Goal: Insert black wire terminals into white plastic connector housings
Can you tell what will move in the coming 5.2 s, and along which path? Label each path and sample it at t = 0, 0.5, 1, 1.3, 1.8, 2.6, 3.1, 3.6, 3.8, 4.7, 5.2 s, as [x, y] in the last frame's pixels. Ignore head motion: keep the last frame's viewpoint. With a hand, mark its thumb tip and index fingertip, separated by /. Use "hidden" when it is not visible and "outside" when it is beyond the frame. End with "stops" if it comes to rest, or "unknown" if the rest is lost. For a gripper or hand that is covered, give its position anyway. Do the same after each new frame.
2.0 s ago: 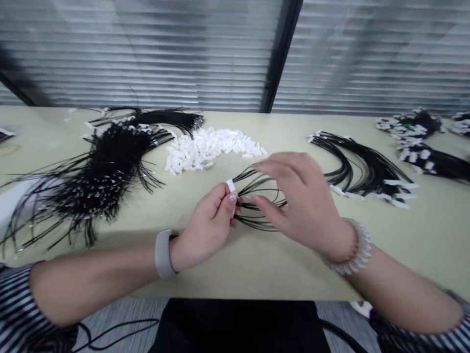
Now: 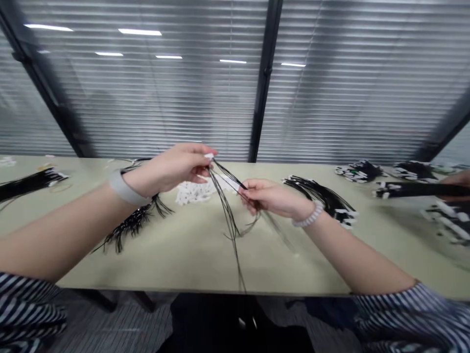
black wire bundle with white connector: [228, 196] [244, 201] [264, 186] [268, 225] [249, 227] [251, 227] [245, 230] [257, 233] [257, 235] [248, 237] [244, 232]
white plastic connector housing: hidden hidden hidden [278, 166] [230, 207] [238, 203] [229, 221] [227, 216] [226, 218] [221, 234] [220, 233]
left hand: [216, 163]/[220, 155] [228, 199]/[230, 190] [230, 163]/[231, 168] [237, 214]/[234, 215] [226, 211]/[231, 219] [233, 223]/[228, 225] [235, 228]/[232, 231] [229, 221]/[231, 228] [228, 221]/[229, 228] [217, 234]/[229, 226] [221, 232]/[228, 227]
right hand: [241, 194]/[239, 199] [246, 188]/[248, 190] unknown

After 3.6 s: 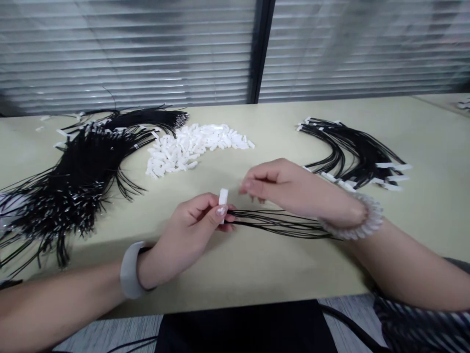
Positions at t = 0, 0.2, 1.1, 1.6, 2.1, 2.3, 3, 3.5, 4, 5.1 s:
black wire bundle with white connector: [275, 223] [276, 228] [264, 240] [255, 231] [262, 251] [269, 257] [255, 250] [258, 215] [283, 224] [271, 215]
white plastic connector housing: [223, 198] [222, 200] [216, 233] [214, 237] [219, 261] [219, 262] [222, 272] [213, 199] [219, 194] [215, 191]
left hand: [227, 207]/[231, 214] [226, 208]/[228, 215] [211, 230]/[228, 223] [215, 230]/[227, 225] [222, 237]/[234, 236] [222, 236]/[236, 236] [225, 234]/[237, 238] [217, 210]/[224, 216] [224, 201]/[226, 214] [221, 197]/[222, 211]
right hand: [238, 191]/[244, 203] [246, 215]/[261, 225] [242, 229]/[256, 240] [243, 218]/[259, 234] [243, 232]/[268, 254] [243, 249]/[256, 268] [244, 243]/[253, 256] [269, 188]/[274, 199] [323, 117]/[323, 106] [259, 171]/[261, 184]

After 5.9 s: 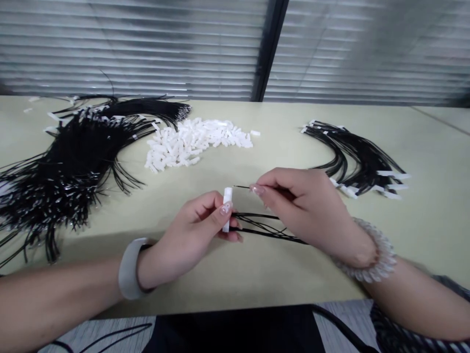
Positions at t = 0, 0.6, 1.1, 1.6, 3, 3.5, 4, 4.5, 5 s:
black wire bundle with white connector: [268, 225] [264, 225] [266, 239] [271, 226] [258, 225] [281, 226] [268, 232] stops
white plastic connector housing: [228, 196] [228, 197] [230, 207] [222, 197] [225, 197] [227, 197] [230, 204] stops
left hand: [233, 205]/[231, 219] [235, 206]/[232, 221] [240, 216]/[240, 229] [232, 204]/[233, 217] [236, 202]/[232, 220] [237, 203]/[234, 220] [237, 214]/[237, 229] [239, 218]/[238, 231] [239, 217]/[238, 233]
right hand: [260, 190]/[255, 200] [263, 191]/[253, 195] [249, 198]/[244, 203] [264, 212]/[270, 219] [271, 201]/[274, 212] [388, 100]/[380, 57] [261, 197]/[258, 205] [262, 196]/[263, 206] [263, 196]/[258, 199]

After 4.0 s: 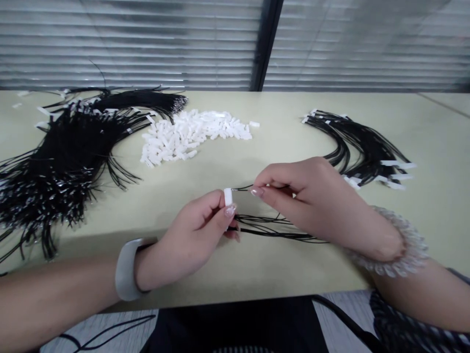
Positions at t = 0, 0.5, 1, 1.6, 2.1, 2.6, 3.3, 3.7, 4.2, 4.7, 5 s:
black wire bundle with white connector: [268, 225] [270, 226] [267, 226] [268, 230] [268, 239] [271, 222] [273, 206] [276, 206] [272, 201] [270, 204] [264, 216]
white plastic connector housing: [228, 197] [230, 199] [228, 199] [226, 198] [229, 204] [226, 195] [213, 187] [216, 185] [211, 181] [214, 182] [223, 189]
left hand: [236, 207]/[236, 223] [238, 211]/[237, 225] [238, 211]/[237, 227] [237, 209]/[238, 223] [239, 214]/[238, 232] [237, 205]/[236, 219] [223, 195]/[225, 204] [227, 193]/[226, 208] [224, 188]/[222, 203] [224, 189]/[223, 204] [230, 198]/[230, 212]
right hand: [261, 189]/[258, 197] [262, 188]/[263, 198] [263, 188]/[257, 192] [253, 189]/[250, 194] [256, 191]/[247, 200] [266, 160]/[270, 159] [246, 214]/[243, 219] [241, 209]/[251, 220] [309, 138]/[304, 135] [299, 147]/[291, 147] [259, 178]/[253, 184]

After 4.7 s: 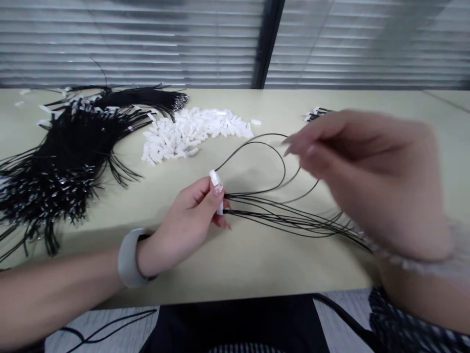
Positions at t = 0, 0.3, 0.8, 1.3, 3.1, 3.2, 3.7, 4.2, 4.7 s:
black wire bundle with white connector: [272, 202] [266, 213] [267, 216] [266, 218] [269, 202] [271, 204] [267, 212] [268, 213] [269, 225]
white plastic connector housing: [215, 179] [224, 187] [226, 190] [226, 190] [223, 184] [225, 186] [229, 193] [231, 196] [233, 199]
left hand: [225, 186]/[225, 201] [231, 196]/[231, 210] [235, 200]/[233, 215] [235, 200]/[233, 217] [232, 191]/[231, 207] [235, 196]/[233, 211] [237, 204]/[235, 217] [239, 207]/[234, 221] [242, 210]/[237, 225]
right hand: [302, 144]/[294, 144] [261, 176]/[255, 182] [262, 177]/[253, 183] [263, 178]/[253, 186] [423, 93]/outside [303, 156]/[301, 82] [264, 187]/[263, 193] [264, 191]/[264, 199] [255, 187]/[253, 192]

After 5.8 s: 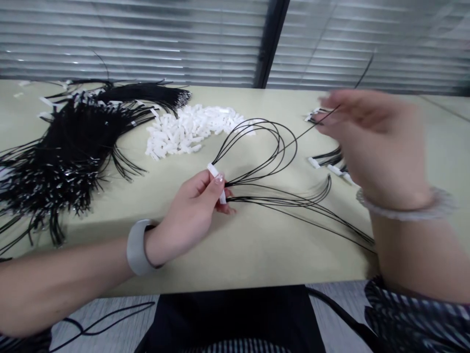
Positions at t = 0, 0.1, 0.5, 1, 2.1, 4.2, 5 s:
black wire bundle with white connector: [270, 186] [269, 186] [270, 200] [271, 203] [264, 185] [269, 199] [270, 200]
white plastic connector housing: [214, 172] [213, 170] [231, 183] [232, 185] [216, 172] [232, 185] [233, 185]
left hand: [227, 176]/[226, 191] [226, 175]/[225, 189] [240, 192]/[240, 207] [241, 195]/[241, 209] [225, 178]/[227, 193] [241, 195]/[239, 209] [242, 196]/[240, 211]
right hand: [333, 123]/[323, 106] [376, 98]/[368, 65] [273, 177]/[267, 184] [277, 177]/[276, 186] [284, 165]/[305, 178] [276, 183]/[279, 196] [281, 181]/[275, 189]

